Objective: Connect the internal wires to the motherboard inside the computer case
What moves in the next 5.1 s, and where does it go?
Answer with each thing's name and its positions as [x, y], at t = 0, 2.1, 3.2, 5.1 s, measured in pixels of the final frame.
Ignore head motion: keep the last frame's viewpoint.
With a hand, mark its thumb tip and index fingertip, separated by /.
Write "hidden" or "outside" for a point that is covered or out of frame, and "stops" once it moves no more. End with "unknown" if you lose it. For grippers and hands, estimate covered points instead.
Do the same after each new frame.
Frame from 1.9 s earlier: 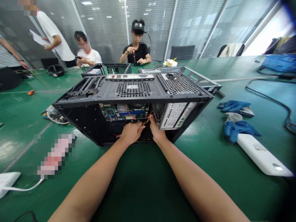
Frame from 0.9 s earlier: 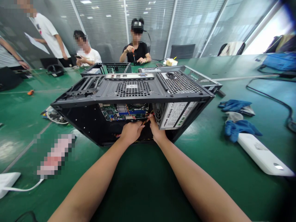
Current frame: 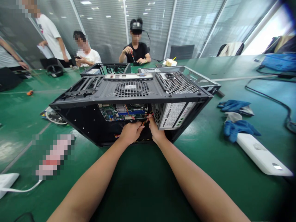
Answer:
left hand: [143, 127]/[141, 129] [144, 126]/[142, 132] [140, 121]/[140, 126] [142, 127]/[140, 126]

